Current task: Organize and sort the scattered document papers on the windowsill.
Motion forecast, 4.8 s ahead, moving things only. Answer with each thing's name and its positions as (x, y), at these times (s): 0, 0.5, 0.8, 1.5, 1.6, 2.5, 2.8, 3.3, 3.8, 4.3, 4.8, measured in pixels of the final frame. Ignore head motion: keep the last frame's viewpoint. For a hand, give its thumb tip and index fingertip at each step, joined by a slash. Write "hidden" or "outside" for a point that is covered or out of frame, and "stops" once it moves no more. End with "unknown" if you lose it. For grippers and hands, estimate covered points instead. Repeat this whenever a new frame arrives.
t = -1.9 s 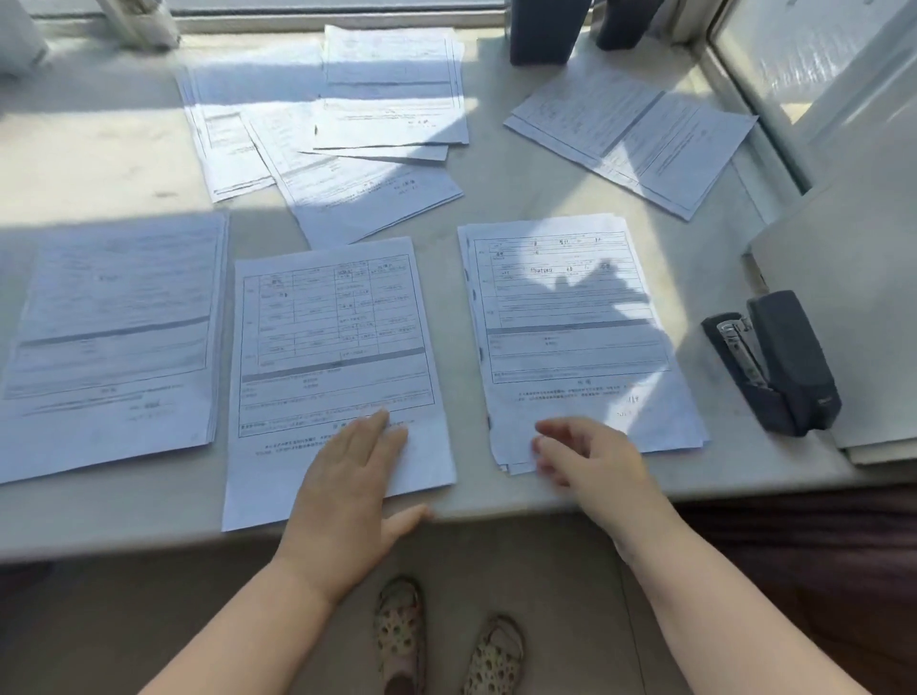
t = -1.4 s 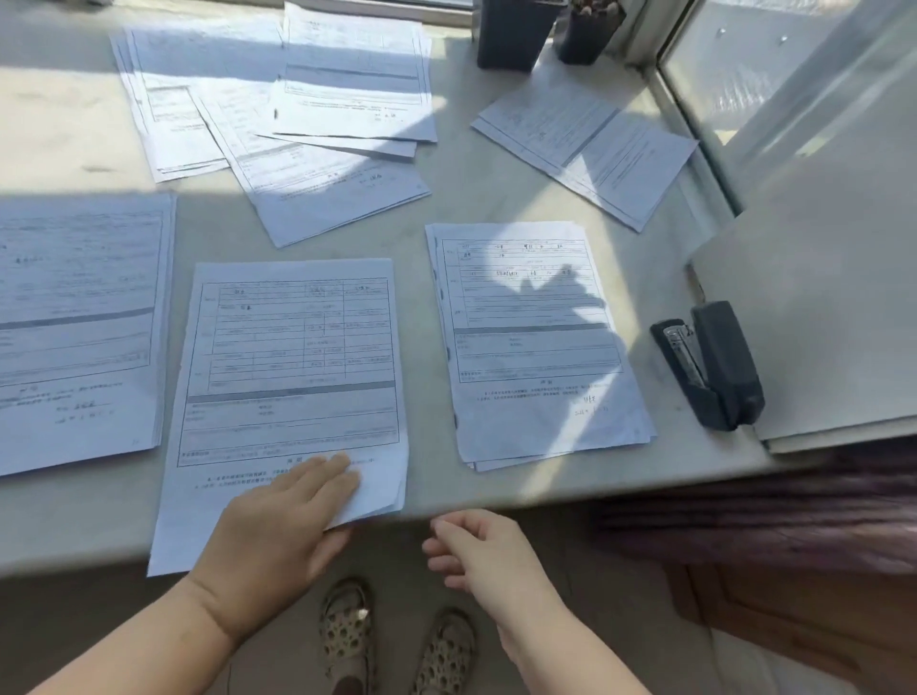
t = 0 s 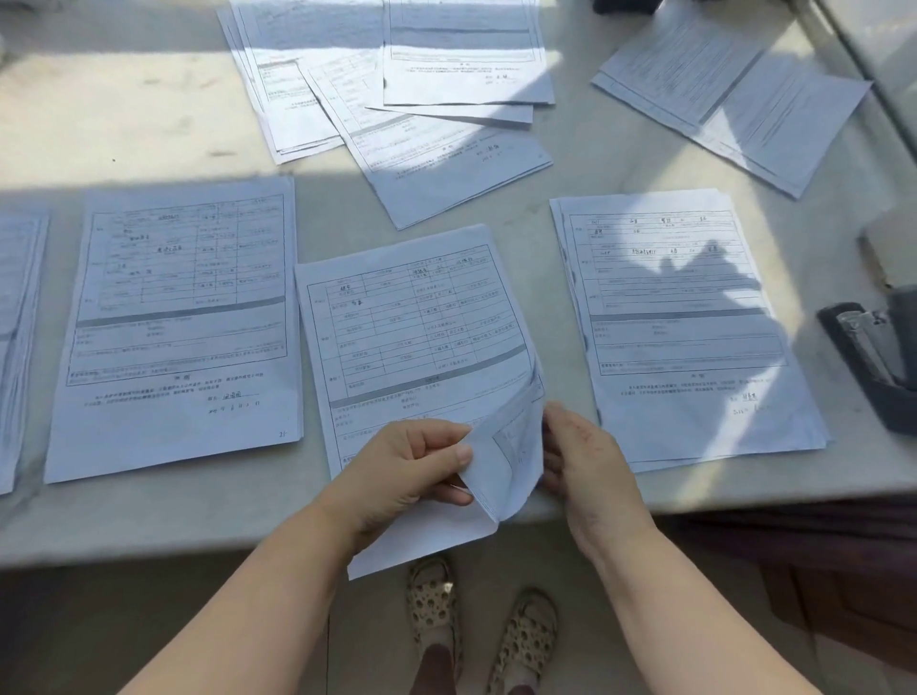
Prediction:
printed paper form set: (423, 384) (429, 382) (430, 384) (423, 381) (420, 385) (438, 373) stops
stapled paper forms: (461, 40) (461, 40) (461, 40) (461, 40) (461, 40) (461, 40) (475, 49) (477, 56) (482, 43) stops
left hand: (475, 450)/(495, 443) (467, 450)/(492, 444) (474, 442)/(492, 442) (422, 444)/(428, 396) (418, 418)/(426, 401) (481, 157)/(454, 141) (481, 157)/(461, 144) (480, 172)/(460, 149) (538, 82)/(525, 52) (524, 101)/(528, 88) (497, 69)/outside
right hand: (541, 400)/(507, 420) (556, 445)/(526, 433) (529, 438)/(551, 467) (510, 361)/(503, 357) (523, 343)/(525, 326) (548, 90)/(516, 77) (567, 93)/(543, 80) (533, 75)/(552, 89) (544, 93)/(537, 104) (532, 80)/(543, 104) (546, 71)/(551, 77)

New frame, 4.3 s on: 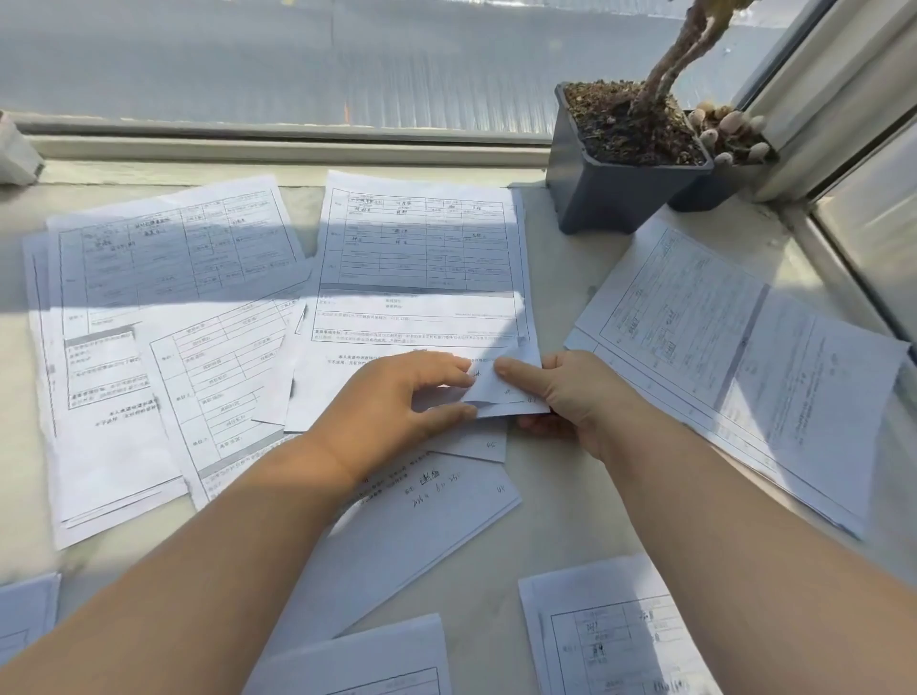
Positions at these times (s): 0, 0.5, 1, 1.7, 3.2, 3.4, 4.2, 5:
stapled paper forms: (418, 294) (412, 294) (405, 301) (394, 296) hidden hidden (496, 311) (500, 286)
printed paper form set: (272, 444) (272, 444) (272, 444) (272, 444) (303, 423) (263, 413) (261, 410) hidden
left hand: (475, 408)/(481, 381) (434, 362)/(432, 272) (412, 347)/(398, 267) (452, 405)/(458, 366) (223, 516)/(221, 530) (157, 467)/(126, 528) (137, 481)/(131, 540) (321, 486)/(349, 438)
right hand: (485, 363)/(502, 384) (505, 352)/(512, 365) (549, 359)/(542, 365) (472, 366)/(492, 393) unknown

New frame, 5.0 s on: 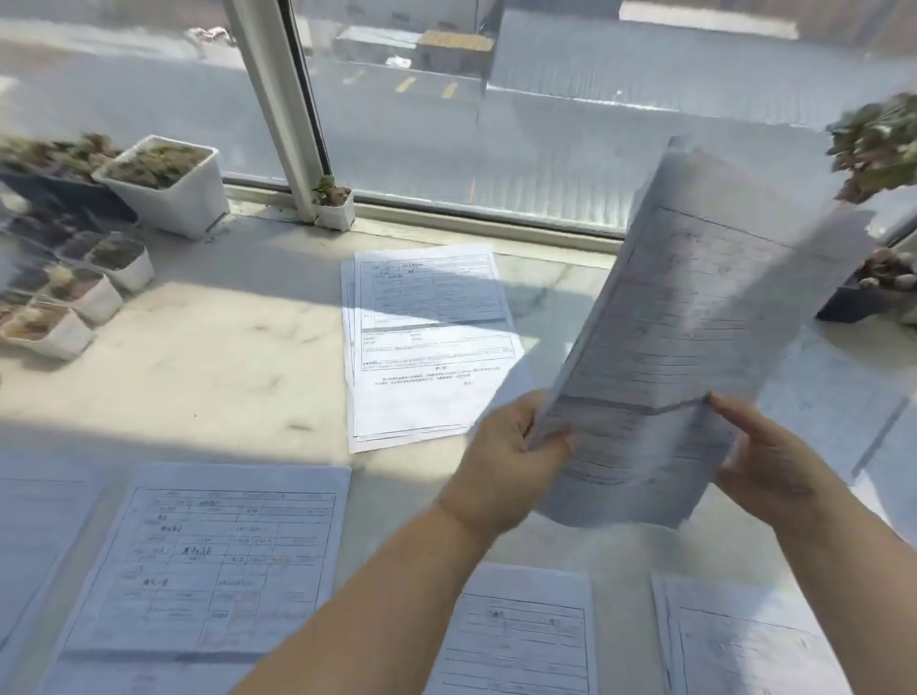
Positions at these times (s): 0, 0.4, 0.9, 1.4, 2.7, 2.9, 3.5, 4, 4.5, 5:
stapled paper forms: (681, 344) (718, 234) (632, 233) (579, 388) (693, 289) (693, 296) (689, 298) (684, 295) (685, 301) (676, 304)
stack of printed forms: (430, 337) (430, 337) (430, 337) (430, 337) (442, 318) (443, 320) (441, 320) (438, 323) stops
left hand: (567, 435)/(582, 413) (552, 312)/(557, 307) (534, 347)/(540, 307) (494, 410)/(502, 381) (467, 408)/(470, 387) (472, 407)/(463, 383) (455, 395)/(479, 376) (447, 388)/(480, 362) (459, 405)/(467, 390) (441, 396)/(472, 332)
right hand: (707, 398)/(672, 364) (741, 299)/(746, 226) (750, 297)/(779, 250) (651, 382)/(646, 372) (625, 373)/(565, 373) (620, 371)/(566, 372) (631, 360)/(608, 361) (644, 355)/(625, 359) (644, 363)/(629, 365) (641, 359)/(629, 366)

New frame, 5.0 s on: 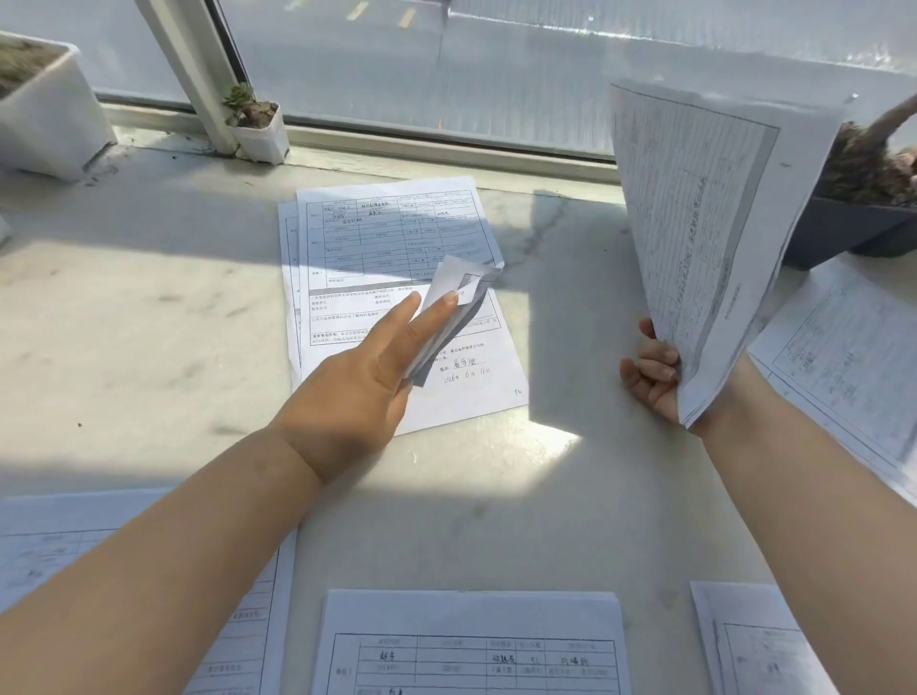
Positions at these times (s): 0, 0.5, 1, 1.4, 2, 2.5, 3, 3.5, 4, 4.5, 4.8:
stapled paper forms: (709, 244) (466, 234) (410, 305) (442, 264) (511, 227) (457, 276) (418, 334) stops
stack of printed forms: (394, 289) (357, 346) hidden hidden hidden hidden hidden hidden hidden hidden hidden
small stack of stapled forms: (845, 358) (845, 358) (845, 358) (845, 358) (845, 358) (845, 358) (845, 358) (845, 358) (883, 399) (859, 368) (769, 354)
left hand: (413, 381)/(449, 296) (405, 449)/(443, 420) (308, 323)/(297, 334) (355, 333)/(350, 301) (445, 327)/(441, 241) (377, 354)/(371, 317) (520, 458)/(549, 428) (856, 481)/(817, 450) outside outside (909, 444)/(794, 400)
right hand: (667, 317)/(647, 326) (539, 281)/(534, 291) (494, 314)/(488, 281) (492, 289)/(539, 263) (561, 314)/(569, 266) (566, 358)/(557, 330) (744, 432)/(726, 417) outside outside outside outside

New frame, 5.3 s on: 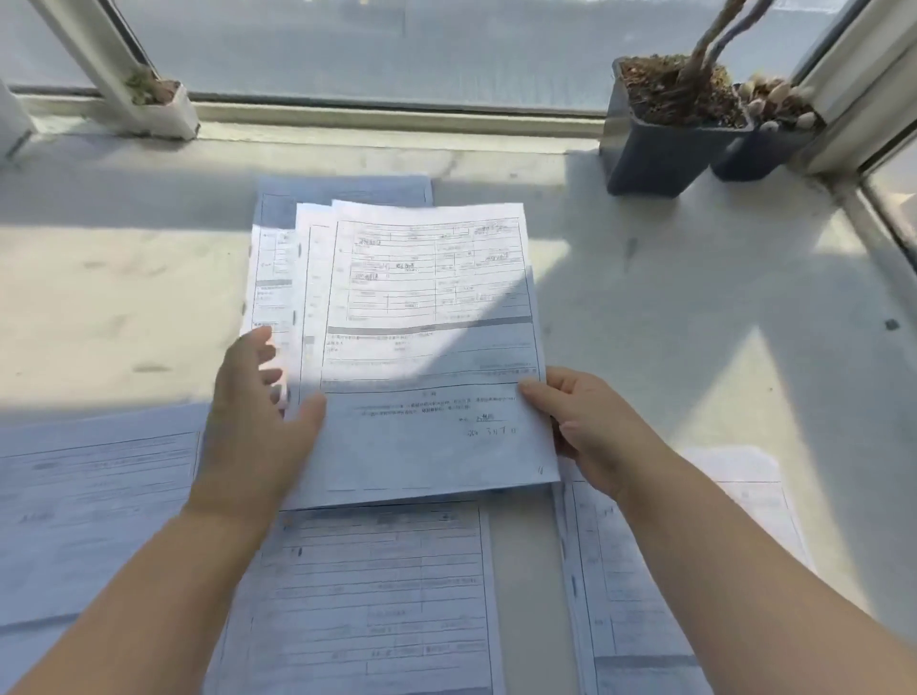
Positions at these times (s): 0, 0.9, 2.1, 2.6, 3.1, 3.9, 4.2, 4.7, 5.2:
small stack of stapled forms: (423, 341) (400, 357) (395, 354) (395, 356) (393, 355) (412, 313) (458, 325) (444, 463) (714, 445)
left hand: (319, 390)/(288, 338) (428, 454)/(433, 404) (403, 431)/(426, 414) (437, 472)/(409, 393) (385, 416)/(403, 427) (308, 434)/(292, 368) (331, 546)/(314, 481) outside/(305, 679) outside/(508, 629)
right hand: (519, 378)/(499, 385) (465, 420)/(504, 447) (481, 410)/(485, 444) (458, 426)/(488, 455) (482, 405)/(497, 437) (536, 443)/(521, 434) (586, 519)/(570, 429) (536, 683)/(546, 626) (851, 615)/(811, 609)

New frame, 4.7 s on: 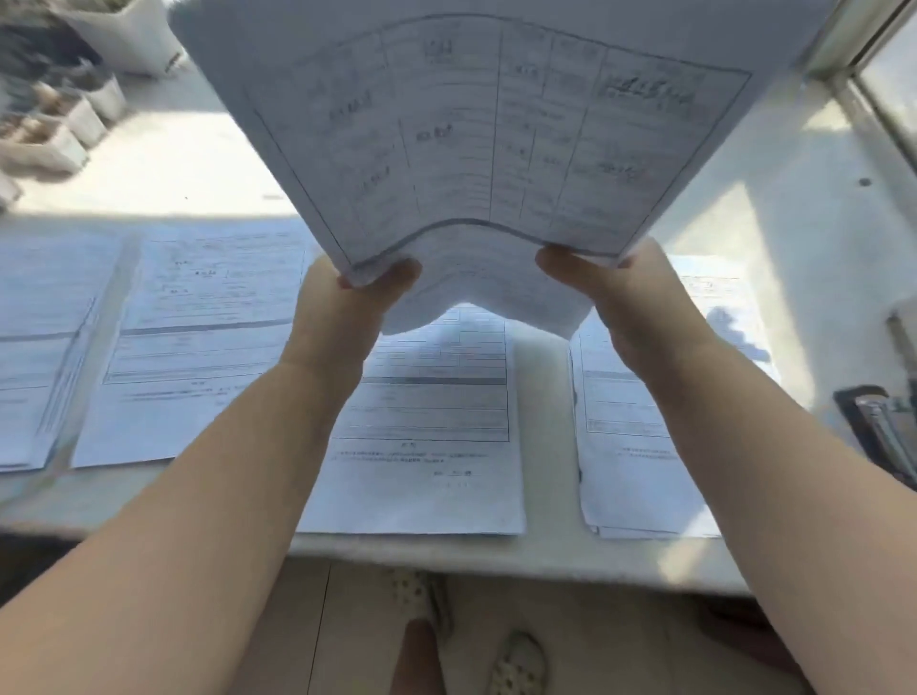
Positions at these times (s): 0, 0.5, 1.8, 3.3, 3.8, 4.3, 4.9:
printed paper form set: (423, 401) (423, 401) (401, 379) (420, 373) (409, 334) (585, 354) (592, 370)
small stack of stapled forms: (487, 150) (674, 149) (626, 386) (616, 385) stops
left hand: (417, 263)/(408, 230) (550, 269)/(522, 229) (423, 445)/(442, 437) (424, 481)/(437, 476) (405, 501)/(445, 417) (603, 476)/(638, 427) (644, 421)/(641, 442)
right hand: (537, 258)/(544, 216) (744, 240)/(722, 247) (705, 423)/(697, 419) (512, 478)/(490, 474) (487, 443)/(460, 415) (797, 478)/(770, 491) (723, 486)/(713, 484)

